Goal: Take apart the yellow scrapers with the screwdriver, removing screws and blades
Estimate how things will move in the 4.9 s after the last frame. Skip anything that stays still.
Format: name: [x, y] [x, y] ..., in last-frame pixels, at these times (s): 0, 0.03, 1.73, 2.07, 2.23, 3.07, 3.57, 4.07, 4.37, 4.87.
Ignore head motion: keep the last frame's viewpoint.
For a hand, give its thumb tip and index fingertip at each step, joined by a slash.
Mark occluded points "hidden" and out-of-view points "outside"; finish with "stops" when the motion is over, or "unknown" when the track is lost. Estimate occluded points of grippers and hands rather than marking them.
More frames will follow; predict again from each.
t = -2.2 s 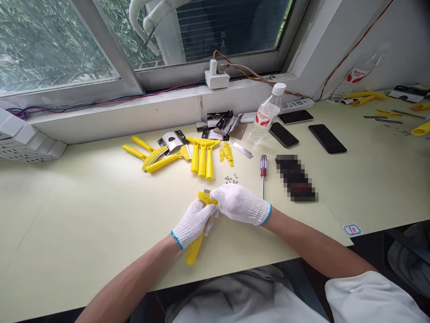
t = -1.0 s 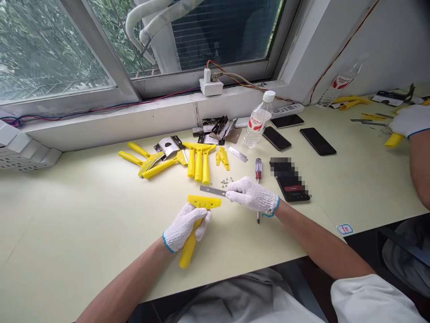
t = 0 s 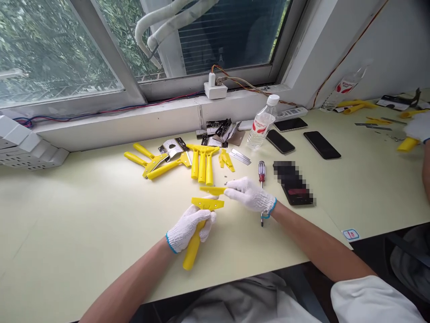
yellow scraper handle: [198, 231] [199, 230] [196, 160] [191, 167] stops
yellow blade clamp plate: [214, 190] [223, 179] [231, 163] stops
yellow scraper with blade: [171, 166] [171, 166] [171, 166] [171, 166] [170, 166] [166, 168] [170, 206] [213, 221] [214, 217] [215, 214]
cardboard packaging card: [173, 147] [173, 147] [173, 147] [173, 147] [173, 147] [169, 148] [160, 151] stops
left hand: [211, 213]/[215, 215] [210, 213]/[216, 212] [201, 156]/[197, 156] [178, 156]/[178, 153] [173, 164]/[175, 162] [165, 175]/[164, 168] [177, 197]/[184, 194] [216, 223]/[214, 220] [214, 218]/[218, 215] [213, 217]/[226, 207]

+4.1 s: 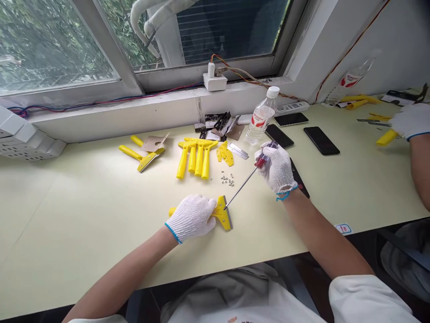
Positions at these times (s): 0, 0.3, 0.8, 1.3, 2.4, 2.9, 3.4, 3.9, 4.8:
red-handled screwdriver: [254, 170] [255, 170] [252, 173] [250, 173] [231, 184] [230, 184] [231, 183] [233, 184] [230, 186]
left hand: [211, 216]/[210, 212] [210, 211]/[214, 208] [209, 210]/[222, 200] stops
right hand: [263, 146]/[261, 149] [266, 149]/[266, 146] [262, 153]/[266, 149] [258, 157]/[261, 147] [227, 163]/[233, 171] [235, 169]/[229, 174] [225, 169]/[226, 174] [229, 168]/[221, 166] [233, 174]/[227, 179]

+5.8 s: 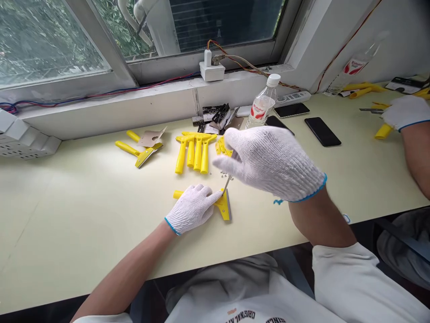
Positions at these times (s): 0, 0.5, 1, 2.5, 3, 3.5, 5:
right hand: [219, 156]/[230, 155] [221, 158]/[228, 157] [233, 165]/[222, 167] [220, 163]/[224, 170] [227, 167]/[224, 174] [226, 163]/[222, 168] unknown

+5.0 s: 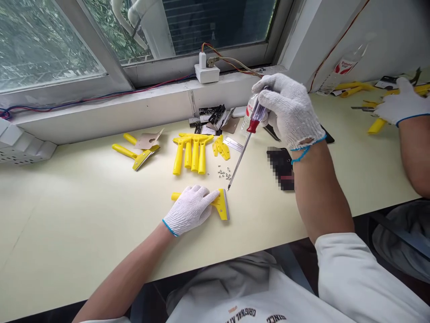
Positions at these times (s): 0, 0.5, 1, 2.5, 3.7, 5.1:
yellow scraper with blade: [206, 202] [208, 202] [208, 202] [190, 192] [201, 205] [201, 203]
red-handled screwdriver: hidden hidden [249, 159] [252, 176] [249, 173] [226, 183]
left hand: [207, 204]/[218, 194] [223, 185]/[222, 180] [217, 168]/[220, 170] [192, 195]/[199, 190] [192, 204]/[212, 198] [195, 204]/[213, 198]

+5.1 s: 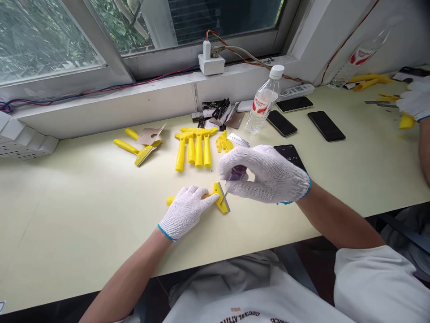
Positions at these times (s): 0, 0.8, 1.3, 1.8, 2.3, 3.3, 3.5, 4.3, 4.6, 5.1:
red-handled screwdriver: [232, 181] [229, 187] [232, 189] [235, 190] [238, 192] [233, 189] [232, 188] [231, 184] [230, 183] [232, 192]
right hand: [229, 180]/[227, 176] [227, 160]/[238, 173] [227, 186]/[223, 190] [219, 169]/[234, 175] [242, 187]/[236, 201] [216, 180]/[232, 177] [225, 172]/[233, 176] unknown

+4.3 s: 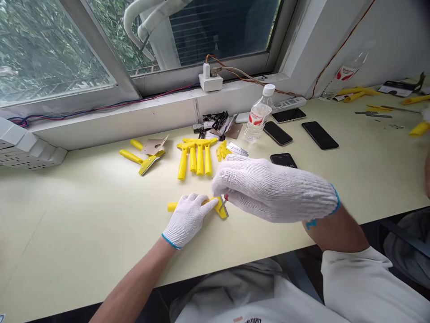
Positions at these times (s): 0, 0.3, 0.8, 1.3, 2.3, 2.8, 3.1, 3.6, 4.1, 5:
red-handled screwdriver: [230, 192] [229, 190] [231, 199] [230, 194] [228, 192] [227, 191] [227, 188] [238, 179] [260, 181] [256, 178]
small metal screw: hidden [220, 209] [221, 209] [221, 209] [220, 209] [219, 209] [219, 210] [213, 224] [268, 226] hidden
left hand: [198, 208]/[216, 201] [199, 208]/[216, 200] [198, 208]/[216, 200] [198, 208]/[216, 199] [198, 207]/[216, 200] [199, 207]/[215, 200] [199, 208]/[216, 200] [198, 207]/[215, 200] [197, 207]/[215, 200] [197, 203]/[207, 189]

